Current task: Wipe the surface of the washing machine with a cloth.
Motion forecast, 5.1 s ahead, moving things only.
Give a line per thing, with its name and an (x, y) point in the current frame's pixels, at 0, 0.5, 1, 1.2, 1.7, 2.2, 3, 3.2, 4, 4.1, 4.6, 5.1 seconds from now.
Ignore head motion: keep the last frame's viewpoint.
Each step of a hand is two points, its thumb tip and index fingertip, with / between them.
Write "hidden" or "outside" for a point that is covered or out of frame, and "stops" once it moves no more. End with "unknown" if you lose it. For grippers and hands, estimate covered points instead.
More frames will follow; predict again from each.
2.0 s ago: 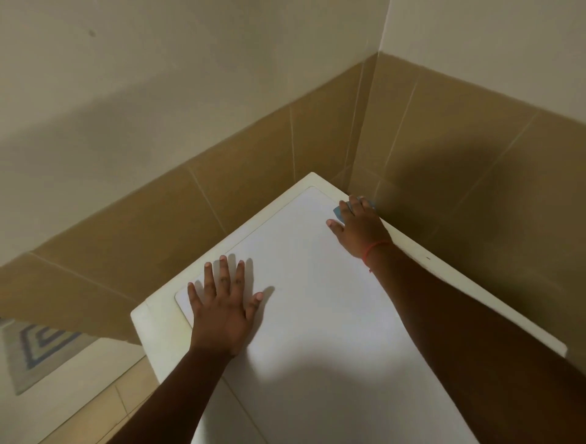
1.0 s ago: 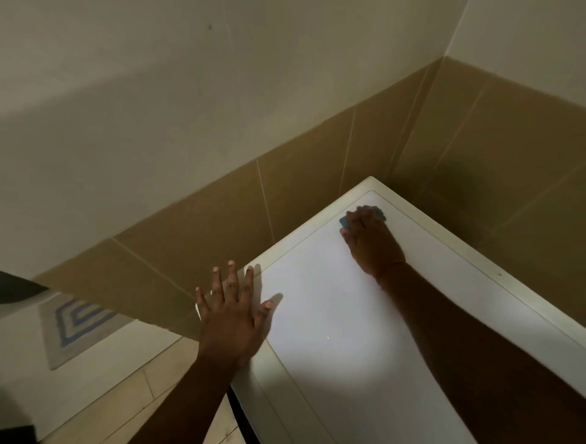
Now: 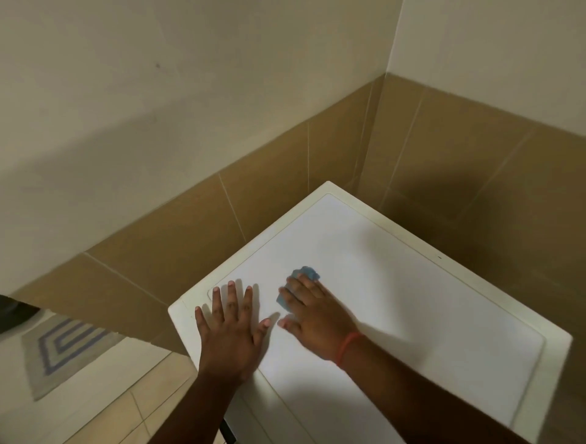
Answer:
small blue cloth: (299, 285) (332, 303) (379, 297) (401, 314) (346, 389) (335, 438) (221, 377) (238, 393) (190, 316) (193, 332) (216, 268) (243, 254)
left hand: (265, 316)/(247, 284) (270, 325)/(252, 296) (302, 330)/(280, 299) (305, 335)/(280, 302) (293, 387)/(259, 342) (257, 398)/(226, 352) (179, 354)/(171, 318) (162, 342)/(155, 311) (156, 323)/(146, 295) (149, 324)/(142, 296) (141, 331)/(136, 307) (161, 332)/(149, 308)
right hand: (283, 316)/(286, 288) (321, 341)/(320, 307) (370, 329)/(367, 297) (373, 345)/(380, 313) outside/(329, 397) outside (193, 435)/(205, 382) outside/(225, 410) (162, 359)/(177, 321) (168, 379)/(180, 340) (202, 289)/(209, 271) (220, 270)/(239, 253)

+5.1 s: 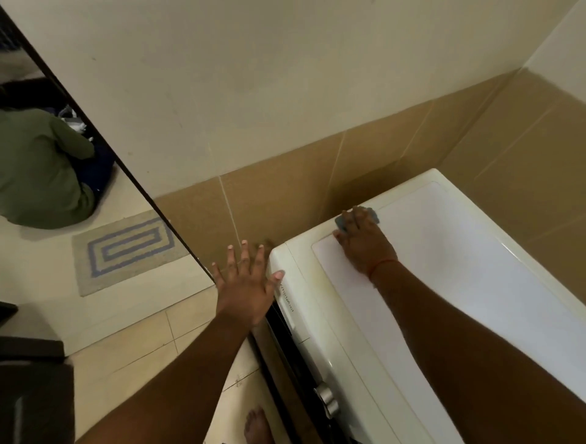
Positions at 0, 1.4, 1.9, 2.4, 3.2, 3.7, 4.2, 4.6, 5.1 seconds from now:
small blue cloth: (356, 219) (448, 341) (505, 307) (470, 246) (447, 291) (465, 333) (402, 399) (358, 352) (294, 230)
left hand: (276, 270)/(259, 244) (417, 334)/(382, 289) (424, 334)/(389, 289) (378, 337)/(339, 298) (362, 335)/(332, 298) (407, 343)/(374, 302) (374, 339)/(340, 300) (305, 303)/(284, 272) (241, 294)/(227, 266)
right hand: (336, 228)/(345, 216) (446, 388)/(430, 343) (492, 330)/(485, 304) (448, 256)/(453, 238) (452, 315)/(431, 295) (464, 363)/(445, 333) (407, 440)/(387, 410) (362, 388)/(341, 356) (280, 250)/(275, 238)

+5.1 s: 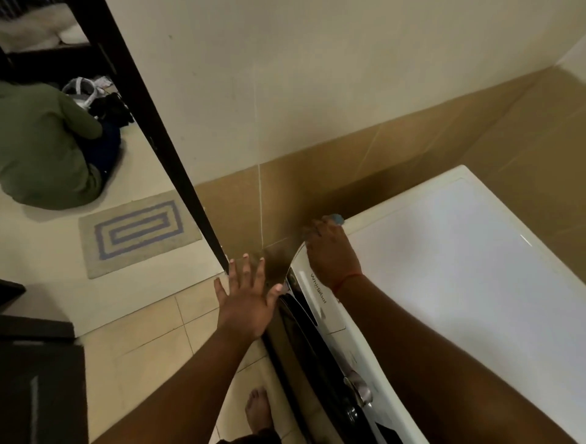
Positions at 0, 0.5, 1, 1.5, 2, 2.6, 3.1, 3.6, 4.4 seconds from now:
small blue cloth: (328, 222) (351, 216) (402, 194) (459, 170) (377, 212) (336, 263) (380, 347) (443, 428) outside
left hand: (278, 284)/(260, 256) (269, 287)/(252, 263) (338, 231)/(317, 210) (355, 222)/(337, 196) (334, 235)/(312, 215) (249, 272)/(242, 239) (273, 275)/(259, 242) (430, 356)/(415, 300) (387, 345)/(383, 291)
right hand: (314, 242)/(307, 230) (347, 228)/(337, 216) (400, 205)/(391, 191) (457, 172)/(457, 162) (372, 223)/(362, 210) (326, 288)/(317, 255) (369, 369)/(368, 336) outside/(428, 414) outside

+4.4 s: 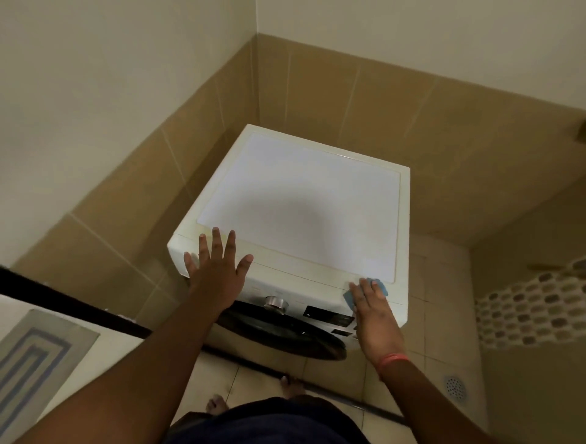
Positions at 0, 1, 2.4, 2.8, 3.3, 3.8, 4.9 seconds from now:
small blue cloth: (365, 293) (215, 249) (172, 269) (161, 258) (160, 258) (159, 263) (182, 267)
left hand: (247, 256)/(230, 229) (173, 275)/(150, 262) (103, 329)/(80, 329) (132, 307)/(105, 301) (124, 314)/(96, 310) (122, 323)/(96, 321) (116, 309)/(86, 305)
right hand: (368, 317)/(356, 282) (230, 275)/(203, 265) (185, 288)/(181, 279) (176, 286)/(172, 271) (169, 282)/(165, 271) (165, 288)/(163, 279) (200, 283)/(200, 275)

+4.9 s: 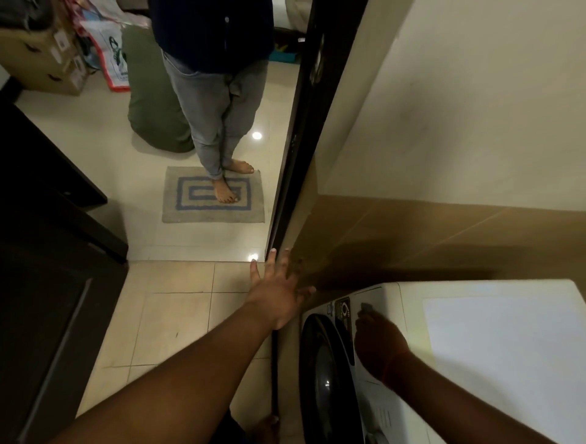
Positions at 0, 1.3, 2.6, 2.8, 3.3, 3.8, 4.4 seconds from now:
small blue cloth: (366, 310) (375, 331) (355, 327) (353, 326) (361, 309) hidden hidden
left hand: (312, 287)/(302, 254) (317, 335)/(302, 291) (293, 324)/(283, 288) (295, 317)/(284, 284) (310, 325)/(298, 292) (323, 341)/(309, 307) (313, 348)/(294, 310)
right hand: (362, 343)/(366, 333) (364, 364)/(369, 347) (340, 324)/(347, 307) (328, 371)/(331, 349) (350, 337)/(344, 317) (347, 327)/(353, 310) (358, 382)/(357, 369)

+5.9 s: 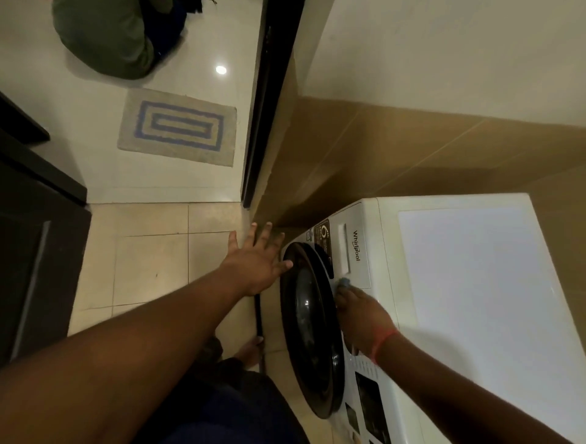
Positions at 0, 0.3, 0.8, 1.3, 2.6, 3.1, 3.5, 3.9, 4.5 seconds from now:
small blue cloth: (343, 286) (348, 283) (356, 286) (358, 294) (380, 333) (383, 342) (393, 361) (396, 349) (398, 390)
left hand: (290, 260)/(282, 231) (316, 278)/(310, 248) (329, 278)/(319, 246) (321, 290)/(306, 255) (319, 319)/(305, 278) (340, 320)/(329, 276) (385, 315)/(385, 269) (396, 283)/(406, 245) (427, 333)/(451, 305)
right hand: (352, 330)/(343, 303) (348, 324)/(343, 298) (355, 328)/(355, 316) (353, 328)/(356, 317) (368, 396)/(361, 360) (366, 388)/(361, 358) (376, 404)/(373, 370) (366, 386)/(383, 347) (366, 408)/(398, 385)

